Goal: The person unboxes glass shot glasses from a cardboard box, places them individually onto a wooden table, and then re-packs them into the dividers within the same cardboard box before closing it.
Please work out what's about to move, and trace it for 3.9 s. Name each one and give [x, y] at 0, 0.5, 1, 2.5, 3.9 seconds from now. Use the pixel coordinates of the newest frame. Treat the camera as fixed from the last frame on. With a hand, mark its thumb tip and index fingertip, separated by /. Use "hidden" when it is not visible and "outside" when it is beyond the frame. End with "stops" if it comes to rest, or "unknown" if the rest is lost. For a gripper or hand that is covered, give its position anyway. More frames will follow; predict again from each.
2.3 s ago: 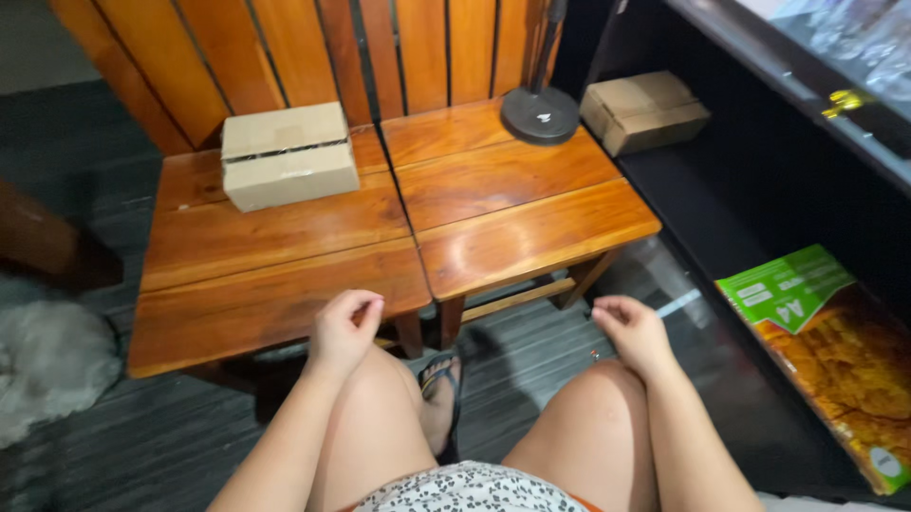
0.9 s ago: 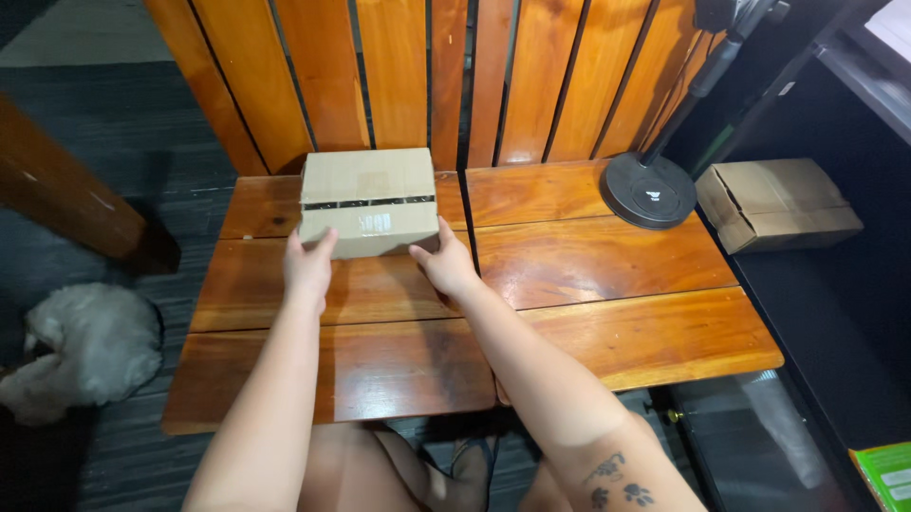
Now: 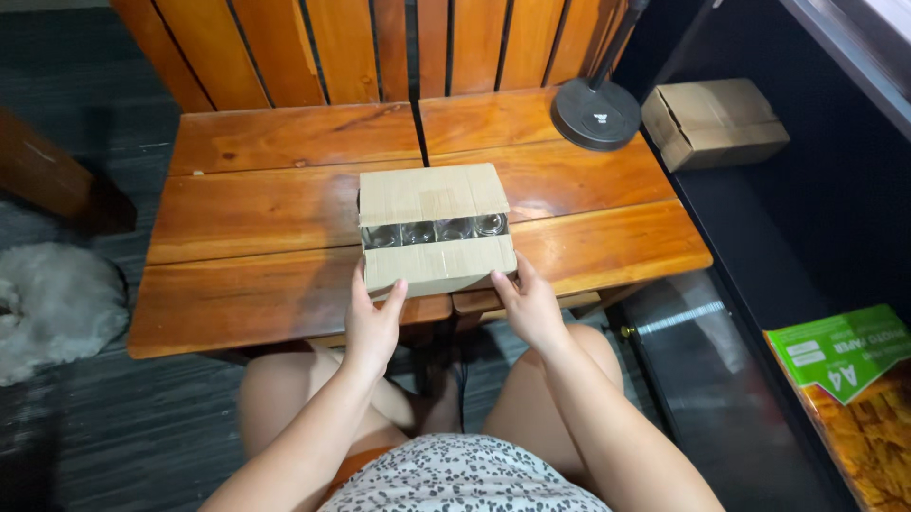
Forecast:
left hand: [404, 272]/[361, 255] [403, 280]/[360, 255] [404, 182]/[388, 150] [371, 278]/[365, 263] [356, 339]/[375, 324]
right hand: [493, 272]/[508, 249] [509, 269]/[513, 254] [509, 267]/[513, 252] [509, 268]/[518, 243] [521, 283]/[519, 295]

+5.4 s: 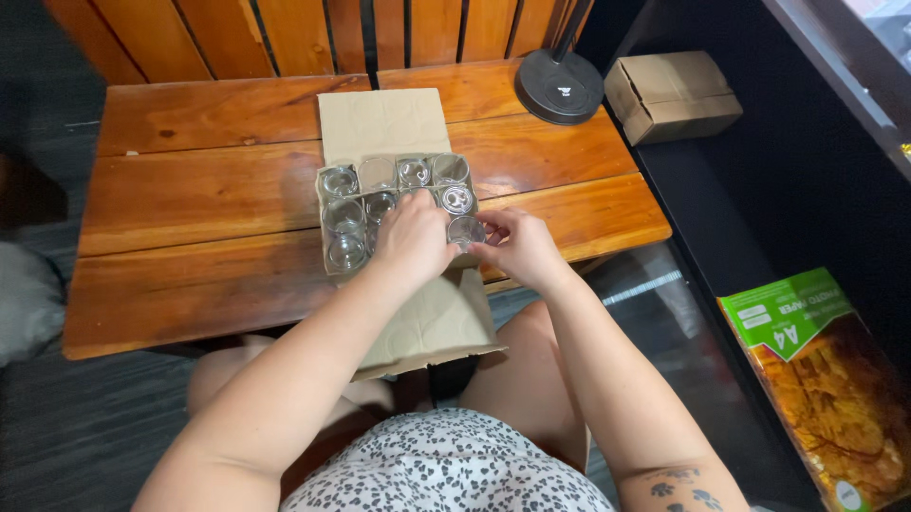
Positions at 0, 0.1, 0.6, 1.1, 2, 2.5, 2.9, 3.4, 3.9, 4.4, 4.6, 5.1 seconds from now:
clear shot glass: [464, 233] [466, 233] [463, 234] [464, 233] [465, 214] [566, 186] [606, 154] [603, 126] [605, 120] stops
left hand: [453, 250]/[445, 231] [452, 250]/[444, 232] [452, 250]/[445, 225] [457, 253]/[449, 226] [471, 232]/[464, 195] [559, 194]/[557, 160] [604, 158]/[598, 141] [605, 133]/[594, 120] [608, 133]/[593, 111] [584, 147]/[588, 129] [521, 182]/[525, 169] [409, 251]/[408, 232]
right hand: [472, 250]/[479, 217] [470, 255]/[478, 217] [469, 259]/[473, 216] [472, 253]/[471, 213] [481, 237]/[484, 196] [550, 213]/[584, 164] [593, 170]/[629, 138] [599, 141]/[625, 115] [600, 131]/[627, 109] [589, 168]/[606, 156] [560, 193]/[574, 176] [442, 255]/[451, 223]

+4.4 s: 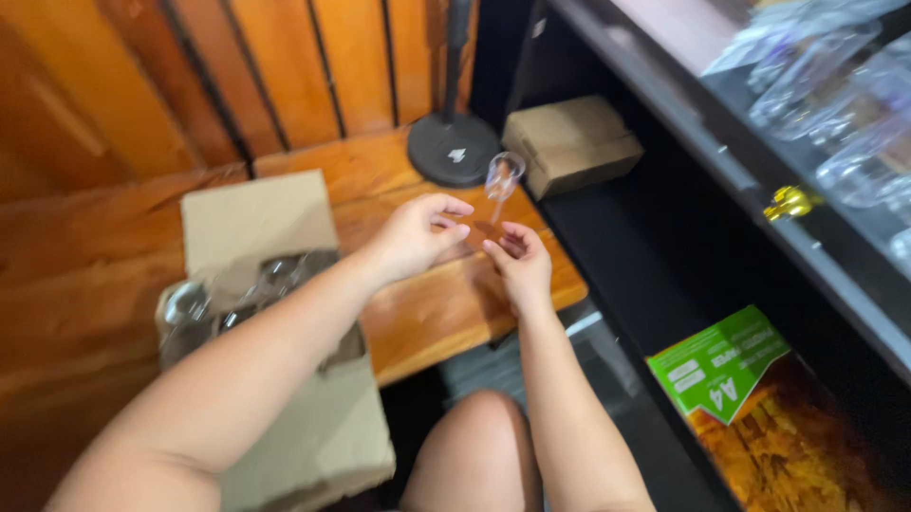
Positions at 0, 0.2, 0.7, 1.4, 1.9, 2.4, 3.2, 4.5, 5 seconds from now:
clear shot glass: hidden hidden [286, 371] [289, 366] [281, 365] [309, 333] [422, 259] [472, 189] [475, 187]
left hand: [464, 231]/[467, 209] [384, 291]/[388, 273] [268, 385]/[266, 362] [266, 373]/[272, 357] [252, 363]/[261, 346] [289, 334]/[312, 327] [436, 286]/[403, 245] [483, 201]/[462, 184] [487, 201]/[463, 186]
right hand: [486, 241]/[505, 225] [450, 280]/[464, 259] [302, 388]/[310, 347] [281, 400]/[296, 350] [266, 390]/[292, 339] [286, 370]/[325, 320] [425, 285]/[447, 260] [473, 211]/[488, 197] [473, 209]/[491, 194]

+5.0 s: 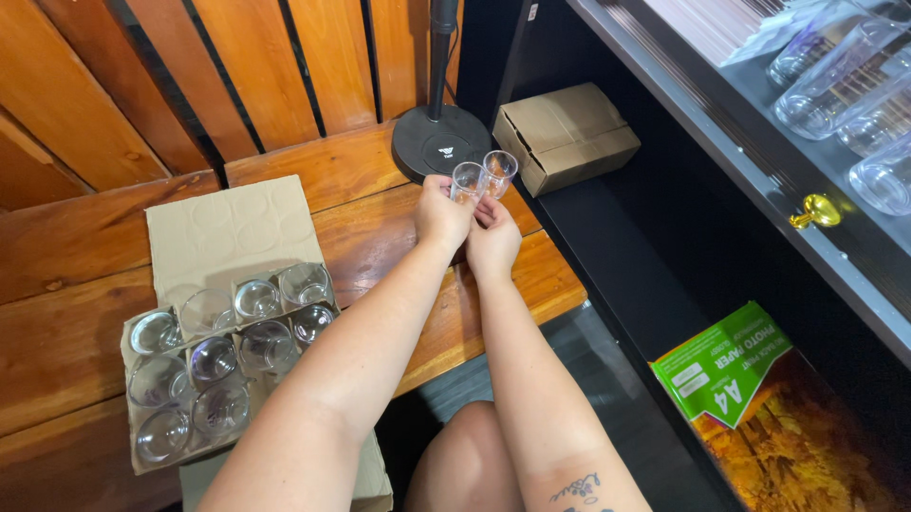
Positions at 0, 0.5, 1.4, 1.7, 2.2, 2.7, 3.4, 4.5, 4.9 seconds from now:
clear shot glass: [266, 347] [266, 347] [254, 349] [261, 343] [261, 340] [252, 343] [317, 309] [423, 202] [427, 194]
left hand: [479, 200]/[453, 184] [458, 237]/[437, 215] [234, 392]/[213, 366] [251, 382]/[230, 338] [253, 376]/[233, 333] [249, 382]/[222, 327] [327, 339]/[291, 293] [431, 219]/[417, 195] [434, 208]/[421, 193]
right hand: [464, 210]/[483, 192] [469, 227]/[479, 213] [272, 385]/[272, 337] [265, 390]/[261, 328] [264, 384]/[264, 329] [255, 379]/[264, 321] [312, 340]/[343, 285] [422, 218]/[442, 195] [427, 213]/[446, 198]

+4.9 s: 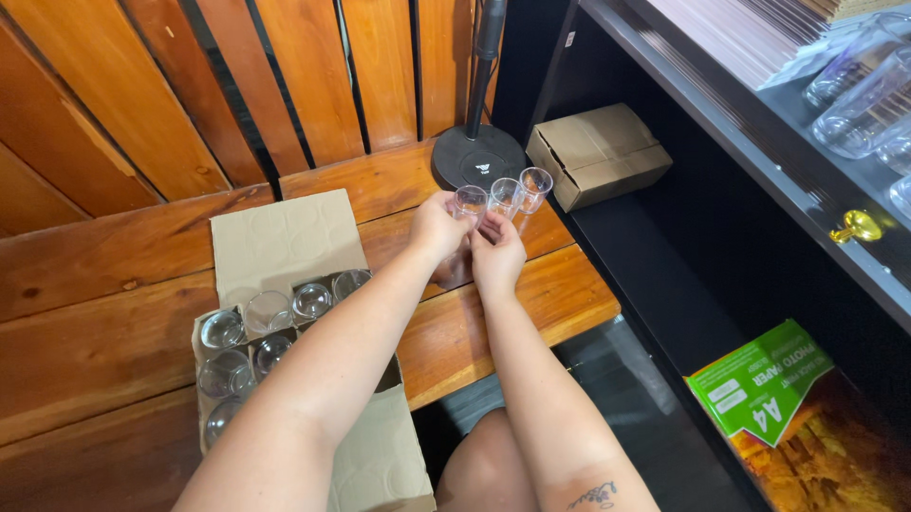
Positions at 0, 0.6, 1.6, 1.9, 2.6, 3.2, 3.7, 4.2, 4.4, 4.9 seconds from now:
clear shot glass: [271, 402] [271, 402] [271, 402] [271, 404] [273, 395] [274, 392] [257, 389] [303, 344] [346, 305] [429, 221]
left hand: [474, 220]/[462, 205] [476, 216]/[462, 196] [251, 413]/[249, 387] [257, 425]/[255, 388] [259, 419]/[257, 376] [274, 420]/[258, 373] [257, 422]/[242, 363] [308, 373]/[280, 312] [354, 334]/[331, 274] [435, 244]/[422, 207]
right hand: [470, 224]/[487, 210] [468, 226]/[487, 211] [331, 346]/[325, 329] [305, 413]/[292, 376] [289, 416]/[293, 368] [288, 423]/[294, 370] [269, 423]/[278, 355] [303, 372]/[320, 306] [342, 333]/[365, 271] [418, 243]/[449, 211]

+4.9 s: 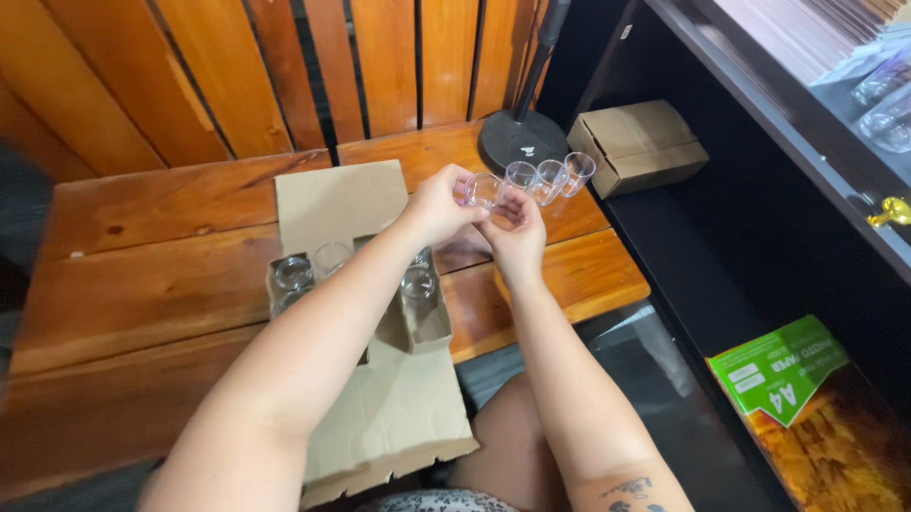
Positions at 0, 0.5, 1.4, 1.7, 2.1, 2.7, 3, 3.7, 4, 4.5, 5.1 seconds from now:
clear shot glass: [419, 286] [419, 286] [419, 286] [419, 286] [419, 286] [413, 281] [410, 280] [411, 278] [413, 276] [447, 254] [531, 239]
left hand: [486, 216]/[475, 181] [488, 201]/[476, 175] [494, 203]/[476, 174] [476, 196]/[448, 162] [428, 255]/[415, 227] [402, 305]/[395, 279] [408, 303]/[402, 277] [399, 297]/[397, 268] [398, 297]/[396, 268] [418, 259]/[415, 235] [531, 243]/[515, 237]
right hand: [472, 213]/[503, 186] [478, 199]/[499, 189] [481, 201]/[502, 192] [485, 210]/[503, 202] [461, 238]/[474, 226] [414, 298]/[413, 259] [415, 299]/[414, 260] [409, 301]/[411, 260] [406, 297]/[412, 256] [426, 281]/[448, 236] [511, 267]/[554, 231]

